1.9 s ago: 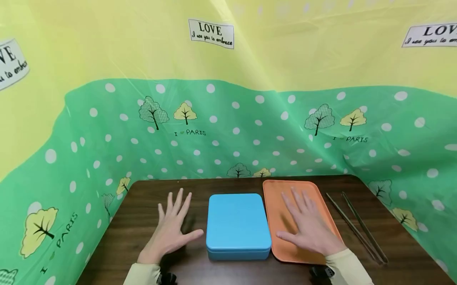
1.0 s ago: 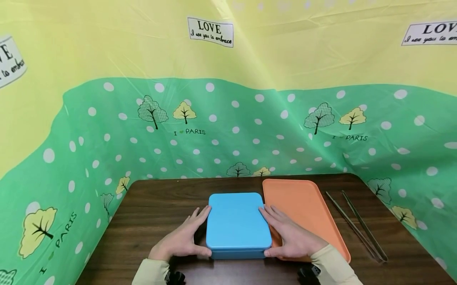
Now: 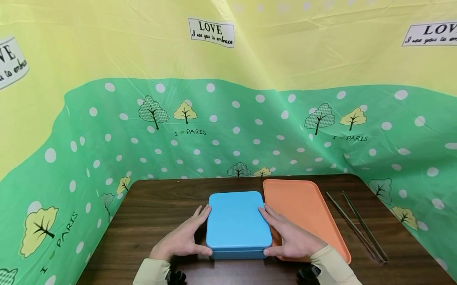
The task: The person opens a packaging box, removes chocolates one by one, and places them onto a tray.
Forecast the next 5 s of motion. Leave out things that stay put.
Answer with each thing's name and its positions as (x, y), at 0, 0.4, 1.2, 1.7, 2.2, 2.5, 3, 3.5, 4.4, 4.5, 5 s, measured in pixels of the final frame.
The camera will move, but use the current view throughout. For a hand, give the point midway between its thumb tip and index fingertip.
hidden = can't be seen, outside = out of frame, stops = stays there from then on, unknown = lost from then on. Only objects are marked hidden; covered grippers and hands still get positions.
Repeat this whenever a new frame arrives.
blue square tin lid: (239, 219) (238, 218) (237, 213) (237, 202) (237, 203) (236, 206) (230, 207) (207, 208) (167, 219) (167, 221) (168, 228)
left hand: (219, 229) (218, 227) (217, 217) (210, 209) (211, 213) (212, 202) (208, 201) (186, 204) (148, 216) (148, 218) (152, 225)
right hand: (267, 229) (268, 228) (273, 211) (276, 208) (277, 203) (276, 194) (263, 201) (240, 203) (199, 215) (198, 220) (197, 236)

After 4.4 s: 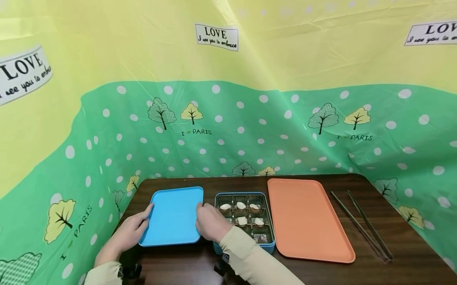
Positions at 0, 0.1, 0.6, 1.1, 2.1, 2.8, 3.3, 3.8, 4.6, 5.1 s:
blue square tin lid: (174, 215) (174, 217) (175, 224) stops
metal tongs: (363, 226) (363, 226) (363, 226) (363, 226) (363, 226) (363, 226) (363, 226) (362, 225) (361, 223) (362, 213)
left hand: (157, 212) (156, 214) (160, 221) (160, 222) (161, 219) (214, 217) (221, 224) stops
right hand: (204, 212) (204, 216) (203, 232) (202, 234) (199, 218) (246, 204) (321, 205) unknown

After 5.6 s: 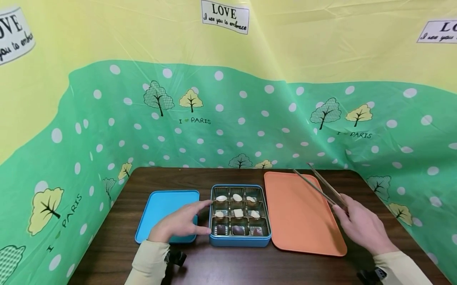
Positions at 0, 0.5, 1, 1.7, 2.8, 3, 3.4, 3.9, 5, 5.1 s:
metal tongs: (332, 198) (292, 195) (266, 196) (250, 189) (244, 187) (241, 187) (238, 188) (243, 189) (259, 183) (265, 181)
white oval chocolate: (221, 198) (221, 198) (221, 198) (221, 198) (220, 198) (220, 199) (220, 198) (221, 199) (228, 187) (233, 185)
right hand: (345, 201) (301, 198) (273, 199) (264, 196) (252, 191) (251, 191) (247, 192) (251, 195) (265, 187) (271, 186)

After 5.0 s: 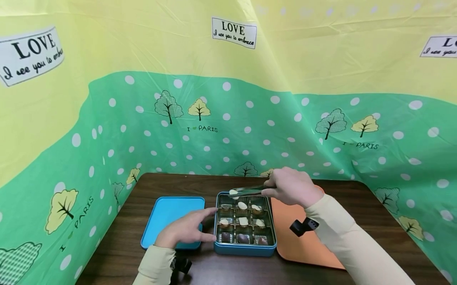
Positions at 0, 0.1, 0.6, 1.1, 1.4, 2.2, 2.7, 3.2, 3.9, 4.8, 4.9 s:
metal tongs: (264, 189) (270, 188) (304, 192) (313, 206) (314, 208) (314, 203) (295, 196) (274, 198) (270, 200) (264, 199) (264, 198)
white oval chocolate: (233, 193) (238, 191) (270, 190) (280, 205) (282, 208) stops
right hand: (270, 194) (276, 193) (311, 198) (320, 211) (319, 213) (319, 206) (301, 201) (287, 208) (281, 208) (273, 209) (273, 209)

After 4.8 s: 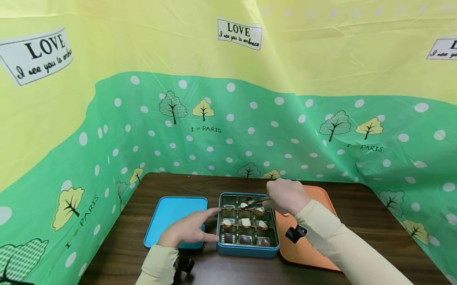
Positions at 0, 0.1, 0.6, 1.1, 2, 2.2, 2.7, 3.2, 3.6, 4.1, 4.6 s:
metal tongs: (268, 199) (268, 199) (267, 200) (268, 201) (272, 201) (274, 200) (278, 198) (287, 196) (303, 195) (323, 202) (332, 211)
white oval chocolate: (244, 206) (244, 206) (243, 206) (242, 206) (243, 205) (245, 203) (247, 200) (253, 196) (267, 193) (289, 198) (300, 209)
right hand: (277, 210) (276, 210) (275, 209) (276, 211) (281, 209) (284, 210) (287, 209) (293, 205) (307, 201) (329, 207) (338, 216)

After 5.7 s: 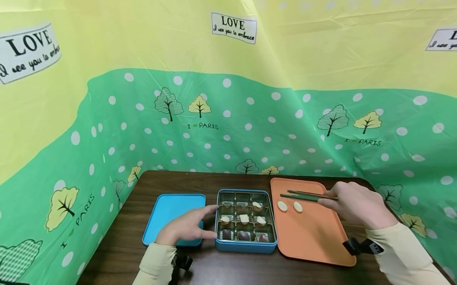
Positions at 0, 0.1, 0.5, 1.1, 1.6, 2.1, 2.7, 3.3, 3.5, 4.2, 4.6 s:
metal tongs: (323, 198) (318, 197) (299, 197) (288, 199) (285, 197) (283, 197) stops
right hand: (327, 205) (322, 203) (306, 207) (300, 210) (295, 209) (292, 209) (291, 207) (291, 207) (290, 208) (293, 206) (295, 207)

